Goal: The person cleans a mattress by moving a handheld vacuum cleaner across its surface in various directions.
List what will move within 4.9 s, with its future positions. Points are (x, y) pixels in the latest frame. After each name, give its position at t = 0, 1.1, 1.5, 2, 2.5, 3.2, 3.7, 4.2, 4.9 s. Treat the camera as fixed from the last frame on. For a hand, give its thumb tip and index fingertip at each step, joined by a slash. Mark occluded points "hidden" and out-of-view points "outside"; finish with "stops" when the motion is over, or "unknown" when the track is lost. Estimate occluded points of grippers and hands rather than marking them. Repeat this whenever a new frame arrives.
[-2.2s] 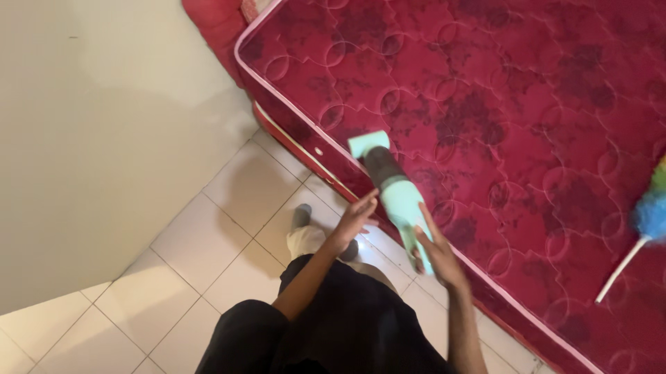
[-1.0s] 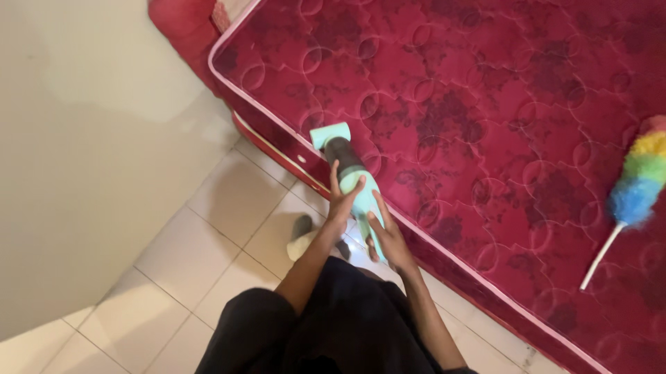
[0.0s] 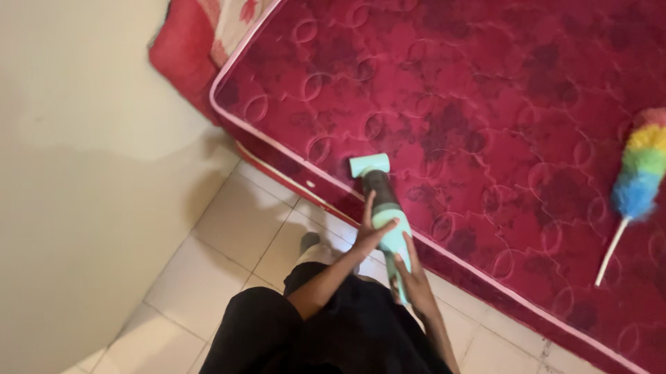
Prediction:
mint green handheld vacuum cleaner: (388, 219) (362, 196) (338, 211) (339, 214) (342, 223) (374, 257) (398, 262) (399, 259) (412, 230)
left hand: (397, 220)/(372, 188) (372, 203)/(375, 176) (348, 215)/(352, 189) (350, 209)/(350, 188) (352, 217)/(357, 196) (386, 253)/(391, 229) (410, 263)/(415, 238) (408, 255)/(410, 229) (413, 218)/(399, 197)
right hand: (396, 257)/(406, 233) (339, 229)/(367, 216) (315, 238)/(321, 223) (311, 242)/(321, 225) (309, 247)/(322, 231) (345, 283)/(357, 268) (371, 289)/(383, 275) (373, 287)/(383, 270) (417, 265)/(411, 246)

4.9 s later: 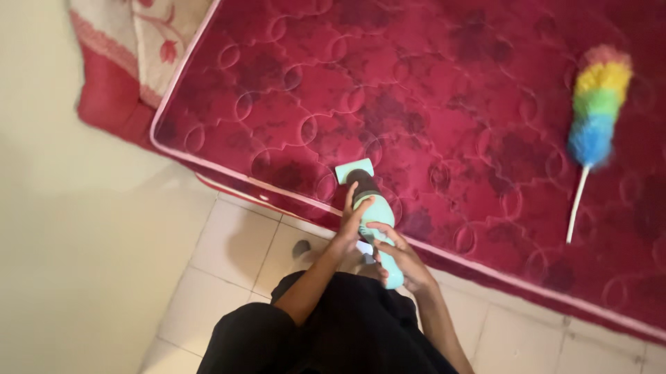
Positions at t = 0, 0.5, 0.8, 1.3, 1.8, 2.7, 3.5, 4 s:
mint green handheld vacuum cleaner: (371, 209) (376, 190) (377, 183) (358, 146) (311, 89) (253, 28) (345, 92) (359, 93)
left hand: (371, 197)/(359, 180) (371, 182)/(349, 173) (371, 170)/(348, 166) (354, 134)/(335, 131) (306, 78)/(291, 78) (249, 19)/(237, 24) (353, 88)/(342, 78) (366, 89)/(357, 76)
right hand: (378, 242)/(371, 225) (391, 228)/(378, 207) (401, 216)/(386, 194) (372, 172)/(363, 147) (314, 105)/(308, 92) (254, 33)/(247, 31) (342, 105)/(343, 103) (348, 103)/(350, 98)

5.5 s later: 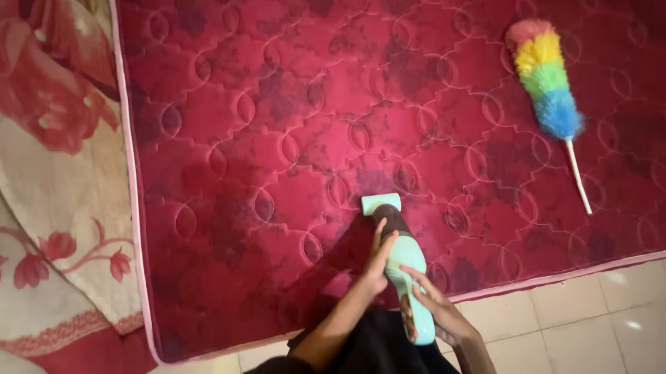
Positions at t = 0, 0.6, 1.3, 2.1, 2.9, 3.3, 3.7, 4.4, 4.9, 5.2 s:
mint green handheld vacuum cleaner: (402, 252) (396, 205) (417, 229) (355, 189) (309, 135) (295, 136) (284, 111) (269, 119) (268, 82) (287, 86)
left hand: (394, 236)/(386, 221) (393, 186)/(379, 173) (401, 231)/(392, 220) (300, 203)/(300, 202) (282, 182)/(272, 165) (279, 176)/(272, 162) stops
right hand: (415, 288)/(398, 267) (406, 231)/(403, 210) (421, 274)/(445, 242) (366, 227)/(383, 191) (322, 167)/(317, 156) (296, 173)/(313, 143) (295, 137)/(309, 114) (279, 148)/(293, 122) (274, 112)/(290, 87) (297, 120)/(313, 94)

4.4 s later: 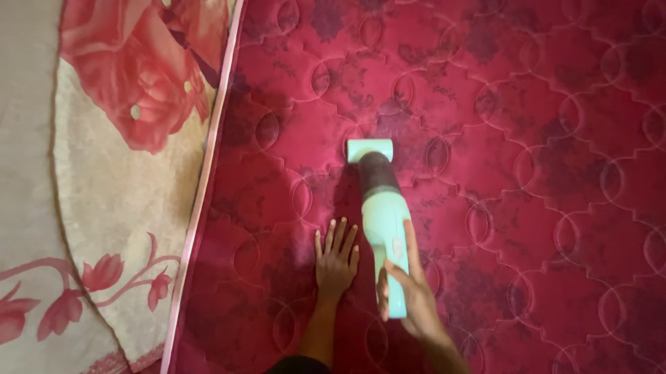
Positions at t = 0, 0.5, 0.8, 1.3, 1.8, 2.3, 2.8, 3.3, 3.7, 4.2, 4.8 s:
mint green handheld vacuum cleaner: (384, 208) (397, 149) (417, 160) (444, 82) (424, 143) (381, 140) (380, 119) (426, 193) (433, 180) (459, 117) (483, 70)
right hand: (389, 262)/(412, 220) (392, 195)/(421, 162) (416, 214)/(447, 181) (438, 119)/(470, 90) (426, 189)/(452, 157) (397, 192)/(411, 147) (385, 162)/(408, 126) (427, 242)/(456, 211) (424, 229)/(457, 198) (451, 157)/(485, 132) (464, 99)/(504, 86)

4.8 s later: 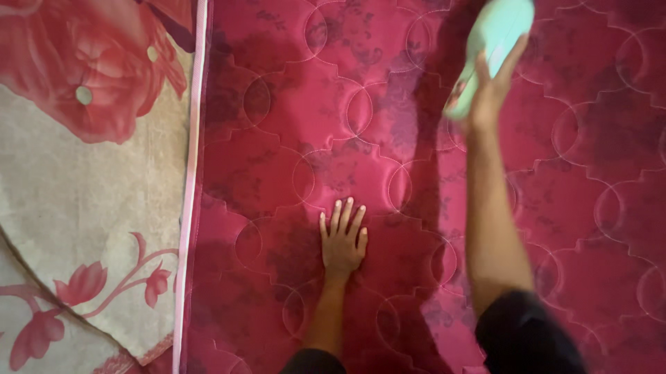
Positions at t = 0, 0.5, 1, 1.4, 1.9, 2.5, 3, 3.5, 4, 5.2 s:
mint green handheld vacuum cleaner: (505, 17) (452, 50) (454, 177) (440, 130) (445, 225) (478, 229) (449, 161) (440, 164) (439, 227) (473, 158)
right hand: (480, 54)/(528, 36) (446, 93)/(483, 60) (465, 227)/(489, 189) (440, 179)/(471, 143) (460, 284)/(484, 243) (503, 311)/(534, 266) (455, 224)/(477, 184) (455, 228)/(469, 189) (453, 299)/(472, 266) (464, 217)/(490, 193)

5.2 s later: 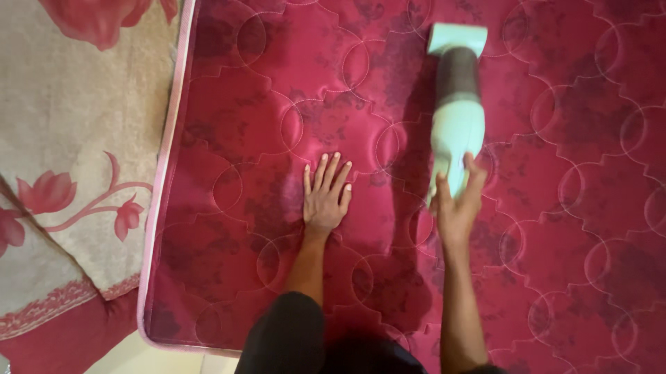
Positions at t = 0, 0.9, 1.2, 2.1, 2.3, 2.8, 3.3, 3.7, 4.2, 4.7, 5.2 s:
mint green handheld vacuum cleaner: (458, 119) (466, 85) (474, 5) outside outside (434, 87) outside (457, 5) (441, 147) (447, 110) (446, 183)
left hand: (349, 185)/(347, 162) (366, 150)/(363, 124) (366, 146)/(364, 124) (365, 138)/(363, 116) (365, 135)/(362, 114) (366, 135)/(363, 112) (365, 137)/(363, 114) (366, 134)/(365, 112) (369, 135)/(367, 111) (368, 137)/(367, 112) (372, 140)/(370, 116)
right hand: (440, 175)/(467, 156) (454, 137)/(479, 117) (461, 60)/(487, 36) (441, 53)/(465, 31) (452, 16)/outside (423, 142)/(446, 123) (439, 47)/(468, 27) (448, 67)/(477, 38) (445, 216)/(463, 192) (455, 182)/(480, 139) (450, 251)/(474, 212)

